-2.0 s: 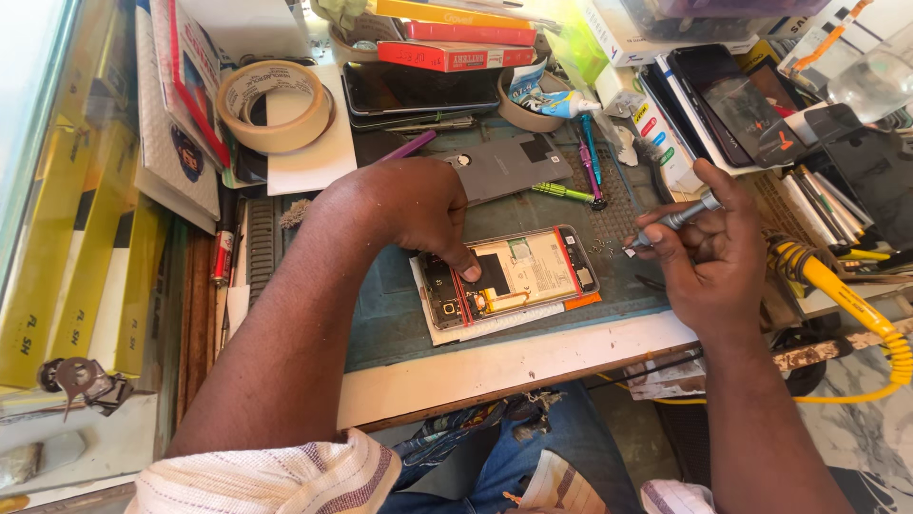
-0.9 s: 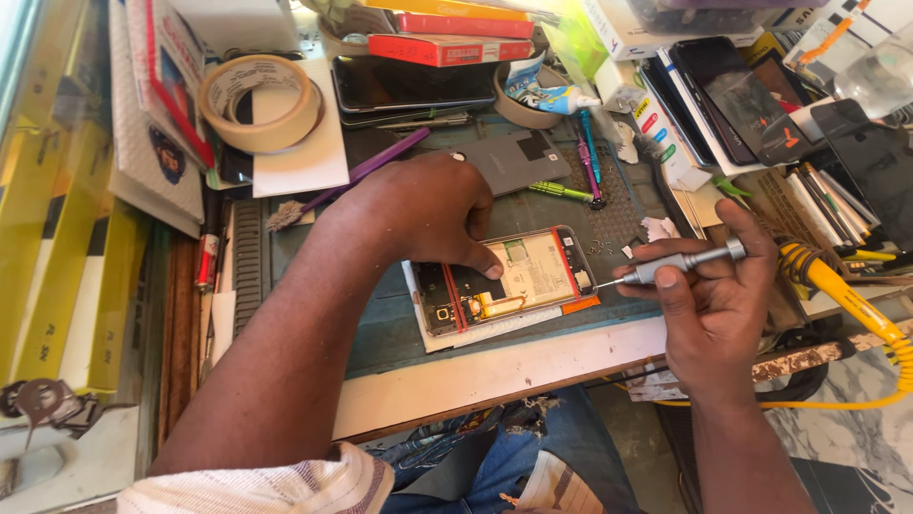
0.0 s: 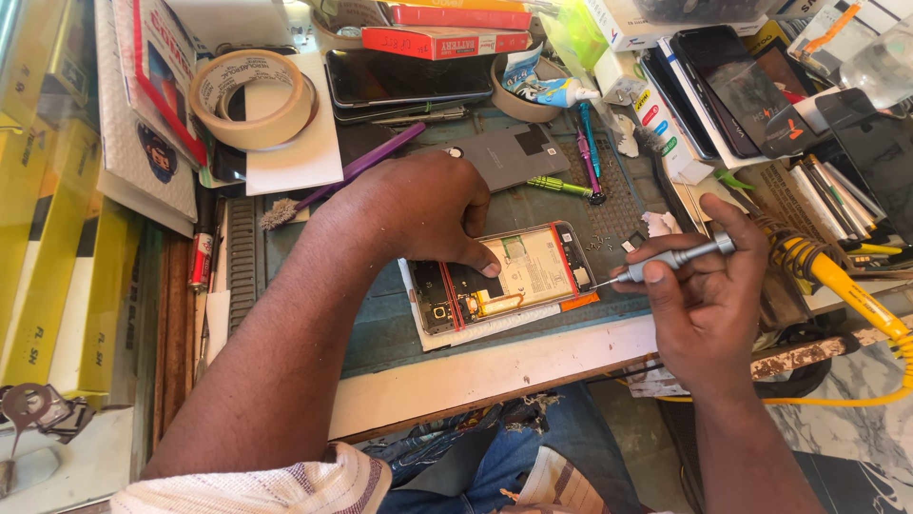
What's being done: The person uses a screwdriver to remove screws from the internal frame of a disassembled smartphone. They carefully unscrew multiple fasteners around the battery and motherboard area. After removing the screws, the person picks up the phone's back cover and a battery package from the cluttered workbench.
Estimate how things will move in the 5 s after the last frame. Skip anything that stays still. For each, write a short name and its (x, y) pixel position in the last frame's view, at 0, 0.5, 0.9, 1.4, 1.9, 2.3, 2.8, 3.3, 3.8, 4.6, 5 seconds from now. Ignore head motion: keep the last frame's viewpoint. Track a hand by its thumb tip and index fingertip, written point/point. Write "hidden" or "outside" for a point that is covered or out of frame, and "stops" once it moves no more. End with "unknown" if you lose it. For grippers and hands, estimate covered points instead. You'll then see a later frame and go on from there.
silver precision screwdriver: (663, 263) (634, 260) (645, 261) (645, 262) (647, 263) (650, 261) (673, 231) (661, 232) (676, 232) (665, 248) (660, 250)
right hand: (652, 263)/(707, 208) (630, 279)/(651, 198) (611, 271)/(656, 205) (619, 281)/(661, 200) (631, 285)/(676, 202) (624, 281)/(664, 210) (650, 235)/(715, 183) (634, 238)/(690, 178) (650, 238)/(727, 181) (642, 258)/(698, 229) (637, 262)/(690, 224)

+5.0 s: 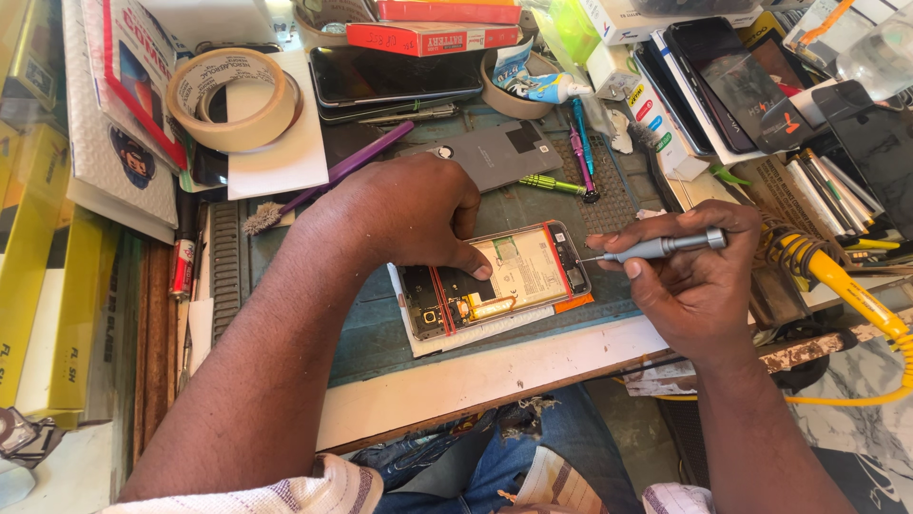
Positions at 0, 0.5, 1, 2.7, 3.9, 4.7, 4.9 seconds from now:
silver precision screwdriver: (655, 248) (657, 246) (656, 245) (659, 242) (656, 243) (622, 230) (626, 219)
right hand: (631, 261)/(685, 222) (632, 258)/(686, 218) (632, 257)/(687, 215) (637, 253)/(696, 215) (634, 250)/(688, 222) (605, 242)/(619, 172) (599, 231)/(627, 157)

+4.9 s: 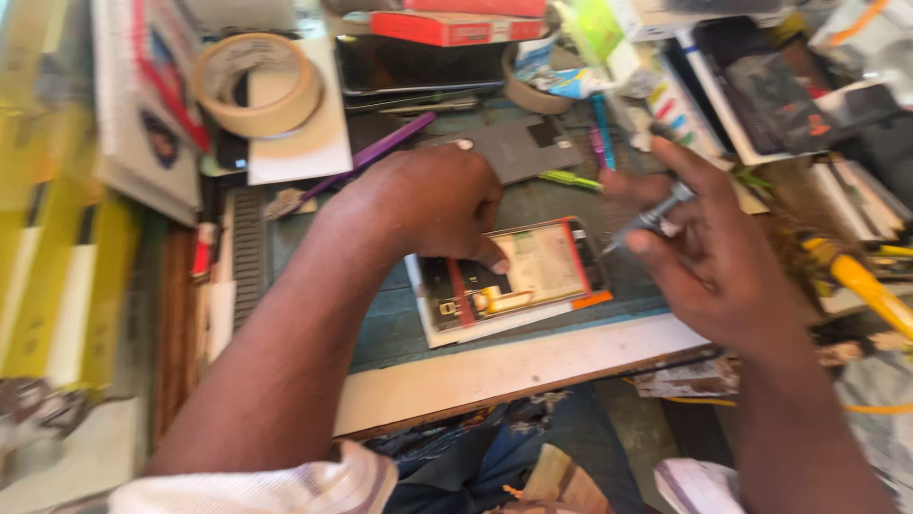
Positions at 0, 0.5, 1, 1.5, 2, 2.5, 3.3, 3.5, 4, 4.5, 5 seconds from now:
silver precision screwdriver: (651, 217) (652, 228) (706, 216) (703, 188) (720, 200) (699, 197) (674, 202) (676, 200) (684, 202) stops
left hand: (497, 273)/(470, 234) (496, 273)/(470, 235) (492, 268)/(470, 234) (500, 271)/(478, 231) (510, 275)/(489, 236) (587, 243)/(572, 210) (594, 230)/(592, 213) (589, 232)/(591, 217) (590, 221)/(584, 211) (588, 222)/(585, 215) (580, 210)/(579, 211)
right hand: (621, 228)/(655, 154) (633, 247)/(651, 164) (667, 225)/(737, 156) (679, 193)/(756, 129) (691, 203)/(766, 145) (662, 199)/(746, 144) (636, 212)/(716, 157) (637, 212)/(719, 157) (653, 209)/(732, 159) stops

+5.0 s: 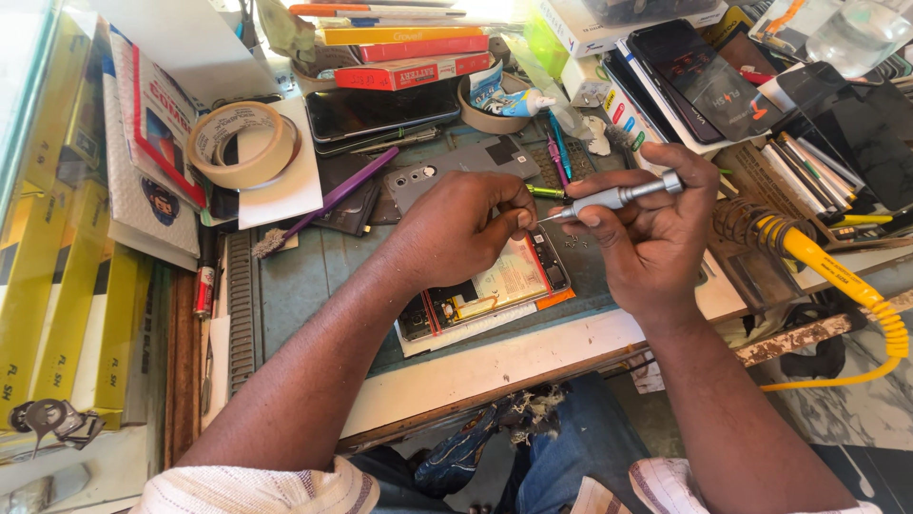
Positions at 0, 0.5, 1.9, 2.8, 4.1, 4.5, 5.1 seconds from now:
silver precision screwdriver: (611, 198) (614, 203) (591, 205) (591, 208) (586, 204) (633, 176) (627, 187)
left hand: (522, 220)/(523, 221) (533, 216)/(530, 216) (502, 299)/(492, 233) (501, 305)/(487, 240) stops
right hand: (588, 210)/(646, 158) (587, 213)/(649, 168) (563, 217)/(600, 152) (553, 223)/(581, 158) (562, 227)/(600, 147) (602, 186)/(664, 114) (600, 191)/(636, 128)

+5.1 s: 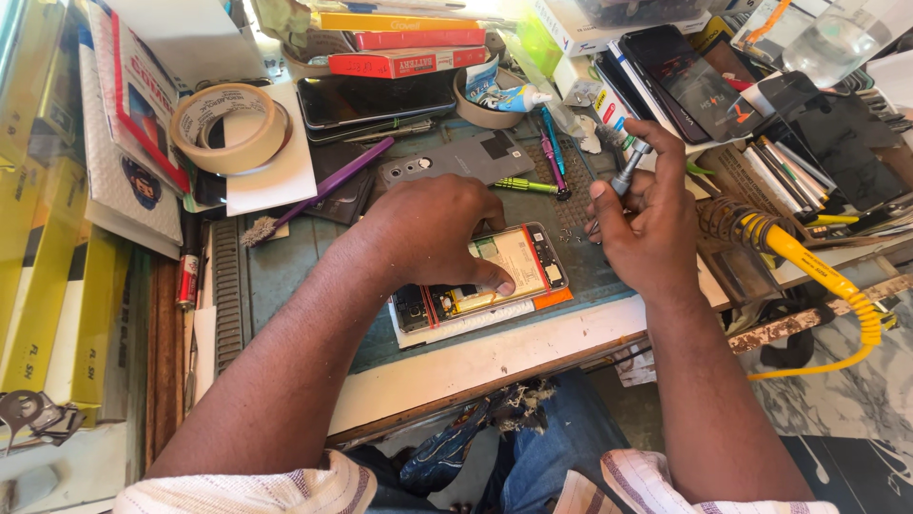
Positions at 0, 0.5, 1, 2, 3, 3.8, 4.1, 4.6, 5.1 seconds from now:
silver precision screwdriver: (622, 181) (622, 183) (612, 194) (610, 192) (580, 201) (563, 204) stops
left hand: (502, 298)/(488, 234) (502, 299)/(488, 234) (528, 262)/(525, 234) (503, 241)/(506, 230) (476, 240)/(477, 235) stops
right hand: (595, 185)/(633, 124) (593, 185)/(634, 126) (586, 202)/(649, 149) (577, 208)/(641, 143) (553, 218)/(598, 139) (553, 222)/(580, 141) (553, 224)/(576, 148) (550, 220)/(571, 150) (546, 218)/(571, 142)

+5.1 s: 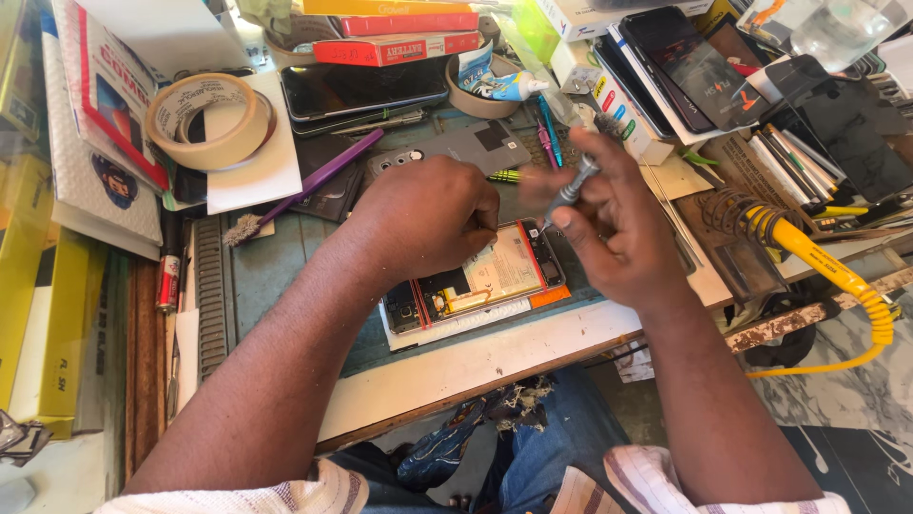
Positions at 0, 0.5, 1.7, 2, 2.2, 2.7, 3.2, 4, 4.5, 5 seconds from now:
silver precision screwdriver: (569, 193) (574, 197) (597, 206) (596, 207) (593, 209) (594, 207) (596, 237) (585, 251) stops
left hand: (481, 240)/(477, 235) (481, 237)/(479, 232) (512, 242)/(520, 235) (509, 243)/(518, 234) (512, 244)/(516, 234) (523, 236)/(517, 231) (491, 253)/(485, 230) stops
right hand: (550, 214)/(577, 134) (550, 216)/(587, 138) (569, 225)/(628, 167) (569, 226)/(627, 164) (565, 229)/(622, 167) (566, 226)/(625, 158) (580, 245)/(609, 175) (585, 276)/(592, 202) (572, 266)/(586, 202) (577, 275)/(582, 202)

